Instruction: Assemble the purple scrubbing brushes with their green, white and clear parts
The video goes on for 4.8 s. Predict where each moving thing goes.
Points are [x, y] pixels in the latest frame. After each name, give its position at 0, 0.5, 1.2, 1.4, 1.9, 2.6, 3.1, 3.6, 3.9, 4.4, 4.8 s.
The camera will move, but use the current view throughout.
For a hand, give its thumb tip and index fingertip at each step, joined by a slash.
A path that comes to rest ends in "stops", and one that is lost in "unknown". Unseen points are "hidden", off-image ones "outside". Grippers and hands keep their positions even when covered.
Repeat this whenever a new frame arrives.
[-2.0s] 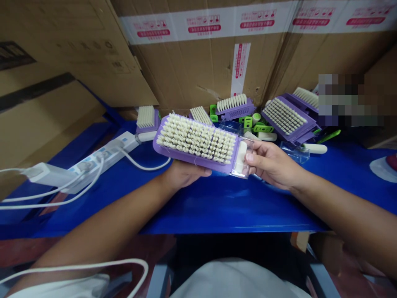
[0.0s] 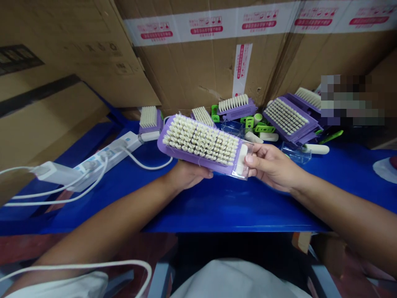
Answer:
purple brush with clear and white end cap: hidden hidden hidden hidden hidden [210, 126] [158, 90] [164, 111] [173, 120] [174, 119] [169, 123]
left hand: [216, 178]/[217, 150] [215, 176]/[218, 151] [216, 175]/[217, 149] [217, 177]/[218, 151] [226, 165]/[225, 148] [234, 165]/[228, 145] [186, 122]/[177, 107] [179, 121]/[177, 116] [182, 126]/[171, 115] [185, 133]/[161, 108] [180, 141]/[166, 111]
right hand: [242, 161]/[234, 157] [242, 160]/[236, 158] [242, 159]/[235, 158] [243, 162]/[236, 158] [242, 154]/[236, 148] [237, 173]/[240, 147] [239, 162]/[238, 149] [241, 161]/[241, 153] [239, 164]/[240, 156] [239, 165]/[240, 157] [246, 158]/[247, 151]

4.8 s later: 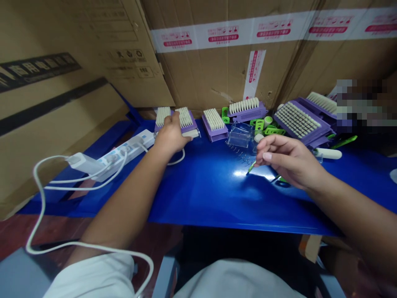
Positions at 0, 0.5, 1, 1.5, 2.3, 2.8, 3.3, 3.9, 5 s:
purple brush body with white bristles: [215, 123] [215, 123] [215, 123] [212, 122] [210, 123] [208, 121] [200, 113] [201, 115] [214, 117]
green U-shaped plastic bracket: hidden [269, 160] [270, 156] [271, 152] [271, 157] [272, 158] [274, 163] [273, 161] [283, 137]
thin green plastic pin: [251, 168] [251, 168] [251, 171] [253, 169] [255, 176] stops
left hand: [190, 140]/[180, 112] [208, 145]/[213, 137] [210, 147]/[212, 146] [210, 141]/[200, 137] [213, 139]/[194, 135] [209, 136]/[193, 135] [207, 130]/[188, 127] [190, 125]/[185, 124] [195, 115]/[196, 118]
right hand: [257, 157]/[258, 150] [259, 163]/[245, 157] [253, 170]/[247, 174] [255, 171]/[251, 171] [269, 151]/[258, 148] [271, 159]/[265, 150] [271, 153]/[259, 152] [270, 150]/[258, 149] [262, 145]/[269, 126]

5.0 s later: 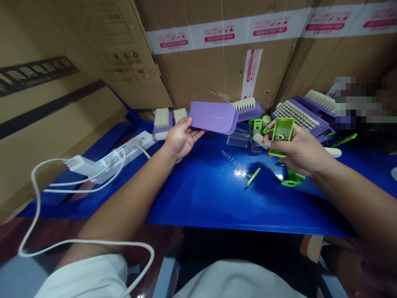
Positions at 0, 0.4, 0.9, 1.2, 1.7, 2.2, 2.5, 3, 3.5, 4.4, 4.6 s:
purple brush body with white bristles: [213, 118] [216, 126] [218, 131] [226, 135] [232, 141] [234, 141] [233, 143] [237, 152] [230, 139] [237, 149] [239, 150]
green U-shaped plastic bracket: [282, 137] [275, 140] [269, 136] [268, 137] [267, 140] [266, 141] [266, 142] [264, 148] [274, 142] [267, 146] [264, 136]
left hand: [193, 116]/[194, 118] [200, 121]/[203, 123] [202, 128]/[205, 121] [204, 136]/[208, 118] [209, 143]/[211, 125] [214, 145]/[212, 127] [222, 150]/[212, 128] [232, 158]/[217, 132] [221, 139]/[207, 124] [229, 147]/[214, 132] [232, 148]/[215, 134]
right hand: [260, 145]/[268, 126] [263, 138]/[264, 130] [259, 153]/[263, 124] [252, 159]/[260, 125] [251, 163]/[254, 125] [253, 162]/[253, 126] [251, 163]/[253, 126] [254, 165]/[246, 137] [260, 158]/[262, 124] [259, 164]/[251, 129] [257, 162]/[252, 132]

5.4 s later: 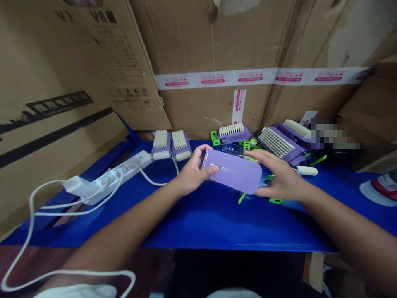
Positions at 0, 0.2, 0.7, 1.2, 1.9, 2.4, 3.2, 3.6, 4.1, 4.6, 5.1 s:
purple brush body with white bristles: [232, 171] [232, 176] [210, 147] [224, 157] [230, 160] [233, 166] [213, 158] [215, 164] [226, 167] [236, 172] [237, 178]
green U-shaped plastic bracket: [251, 159] [254, 169] [263, 160] [254, 165] [250, 177] [249, 183] [272, 162] [269, 167] [258, 172] [248, 190] [244, 196]
left hand: [221, 166]/[209, 151] [225, 171]/[213, 155] [201, 143]/[193, 140] [214, 155]/[203, 147] [218, 165]/[208, 151] [224, 171]/[210, 157] [195, 152]/[197, 143] [197, 154]/[200, 147] [208, 160]/[205, 151] [219, 172]/[213, 158] [222, 186]/[224, 157]
right hand: [246, 190]/[242, 154] [242, 197]/[235, 165] [256, 178]/[256, 144] [248, 182]/[253, 140] [247, 178]/[258, 137] [239, 185]/[243, 149] [255, 190]/[262, 143] [251, 190]/[256, 146] [242, 190]/[243, 153] [240, 198]/[242, 147] [240, 194]/[238, 158]

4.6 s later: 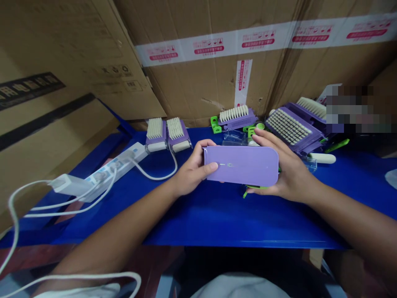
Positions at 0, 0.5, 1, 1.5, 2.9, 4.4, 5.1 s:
purple brush body with white bristles: [241, 165] [242, 171] [236, 182] [234, 176] [220, 159] [232, 179] [230, 174]
green U-shaped plastic bracket: [256, 186] [251, 194] [259, 188] [254, 181] [285, 174] [256, 180] [255, 177]
left hand: [221, 166]/[213, 149] [225, 179]/[227, 148] [227, 187]/[236, 163] [225, 182]/[232, 158] [219, 169]/[212, 141] [220, 176]/[232, 158] [219, 176]/[228, 155]
right hand: [246, 194]/[249, 135] [246, 189]/[244, 150] [245, 202]/[231, 164] [242, 195]/[235, 157] [255, 185]/[270, 144] [247, 189]/[237, 163] [246, 188]/[239, 158]

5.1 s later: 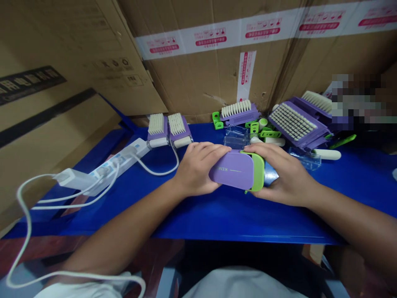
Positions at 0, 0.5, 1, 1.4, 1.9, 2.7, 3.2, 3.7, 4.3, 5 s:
purple brush body with white bristles: [231, 170] [228, 168] [225, 166] [222, 163] [226, 162] [228, 163] [228, 165] [231, 176] [230, 167] [233, 164]
green U-shaped plastic bracket: [257, 172] [257, 180] [264, 183] [256, 181] [267, 176] [261, 172] [260, 174] [268, 163] [258, 171] [262, 162]
left hand: [221, 171]/[230, 150] [219, 166]/[239, 161] unknown
right hand: [248, 183]/[242, 153] [250, 184]/[237, 165] [258, 181]/[248, 190] [251, 185]/[242, 174] [252, 181]/[252, 162] [248, 175]/[251, 155] [246, 180]/[247, 155] [251, 175]/[253, 144] [252, 182]/[241, 154] [253, 181]/[244, 149]

